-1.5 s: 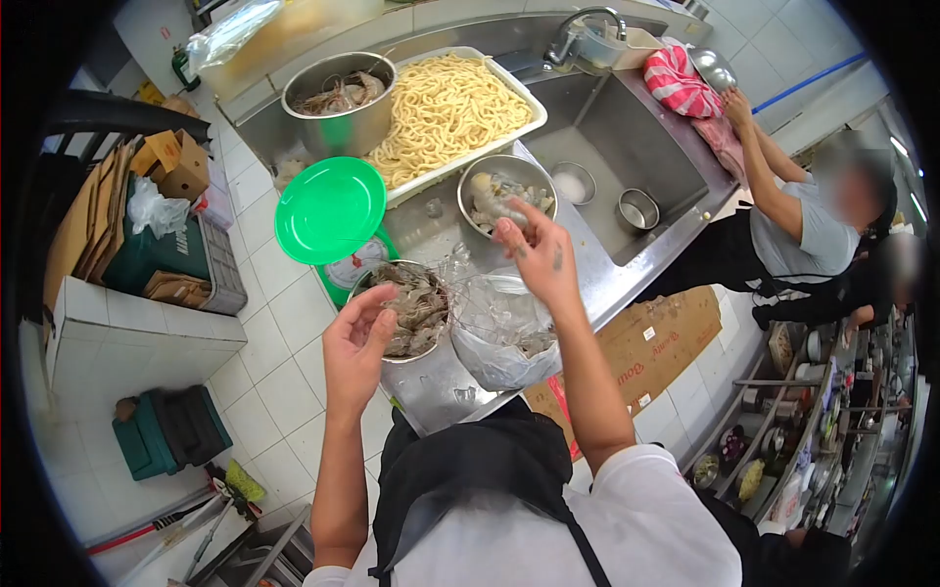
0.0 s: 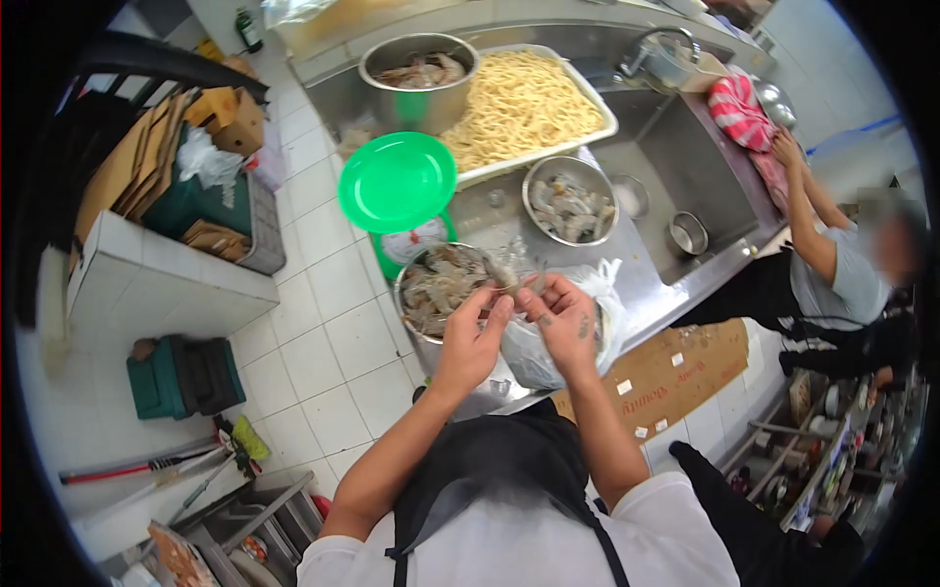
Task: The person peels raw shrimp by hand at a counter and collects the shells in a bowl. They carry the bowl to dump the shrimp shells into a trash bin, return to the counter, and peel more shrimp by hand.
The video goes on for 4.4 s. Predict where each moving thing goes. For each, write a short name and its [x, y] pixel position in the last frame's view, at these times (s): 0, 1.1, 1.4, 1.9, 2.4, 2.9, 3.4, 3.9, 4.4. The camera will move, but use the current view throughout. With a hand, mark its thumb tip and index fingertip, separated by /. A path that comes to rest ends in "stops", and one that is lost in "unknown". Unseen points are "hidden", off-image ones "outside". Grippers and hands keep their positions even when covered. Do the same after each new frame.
steel bowl for shells: [446, 292] [446, 292] [446, 292] [449, 289] [488, 347] outside outside outside outside
pile of shrimp shells: [442, 288] [442, 288] [442, 288] [449, 288] [495, 335] [582, 575] outside outside outside
raw shrimp: [508, 291] [431, 284] [355, 309] [318, 341] [303, 355] [495, 527] outside outside outside
left hand: [512, 298]/[512, 282] [428, 284]/[424, 285] [342, 307]/[357, 309] [299, 338]/[315, 355] [287, 345]/[298, 362] [508, 522]/[497, 523] outside outside outside
right hand: [526, 284]/[524, 281] [445, 290]/[444, 276] [491, 345]/[492, 356] [457, 322]/[455, 323] [498, 386]/[486, 389] outside outside outside outside

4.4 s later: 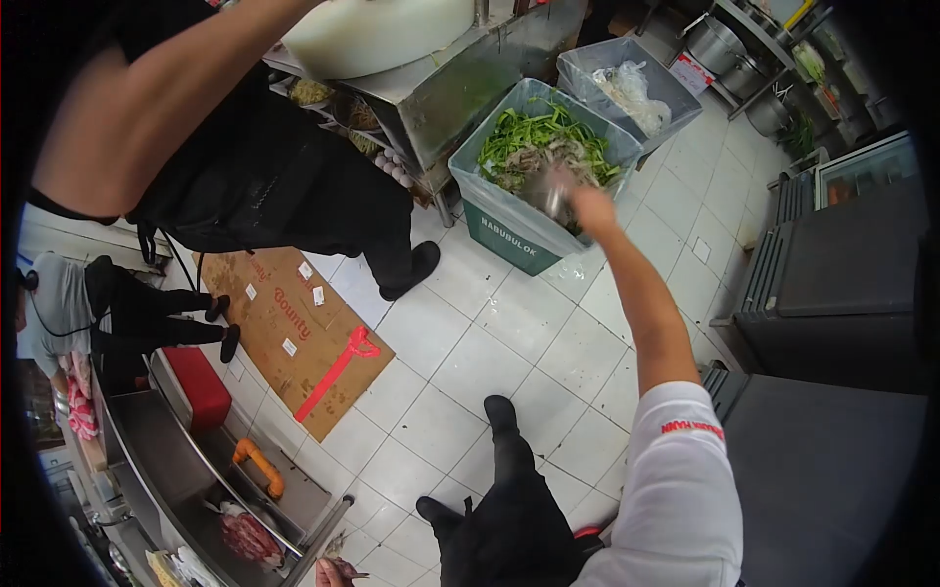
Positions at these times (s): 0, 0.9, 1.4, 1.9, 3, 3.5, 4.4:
steel bowl for shells: [555, 192] [314, 549] outside stops
raw shrimp: [341, 565] outside outside outside outside outside outside
left hand: [323, 586]/outside outside outside outside outside outside outside
right hand: [579, 188]/[561, 166] [348, 559]/[345, 543] outside outside outside stops

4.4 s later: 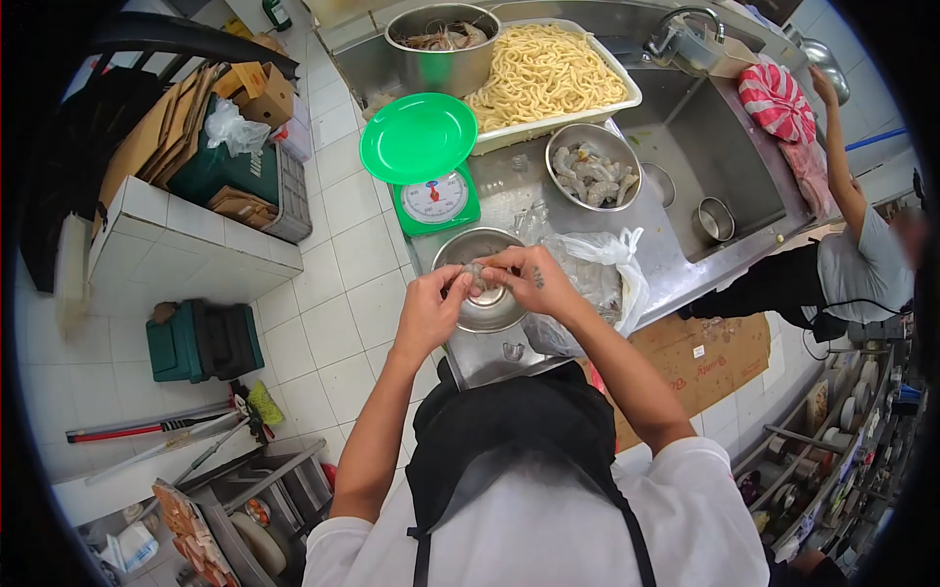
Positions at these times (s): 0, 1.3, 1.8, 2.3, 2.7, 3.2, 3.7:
raw shrimp: [474, 274] [457, 255] [463, 261] [468, 256] [511, 238] hidden hidden
left hand: [471, 272]/[478, 275] [448, 257]/[444, 250] [455, 261]/[453, 253] [449, 257]/[447, 249] [488, 253]/[471, 226] [475, 275]/[468, 260] [484, 284]/[479, 270]
right hand: [488, 270]/[484, 257] [500, 269]/[501, 261] [484, 269]/[485, 268] [502, 271]/[499, 245] [523, 236]/[524, 221] [607, 289]/[606, 285] [625, 312]/[621, 311]

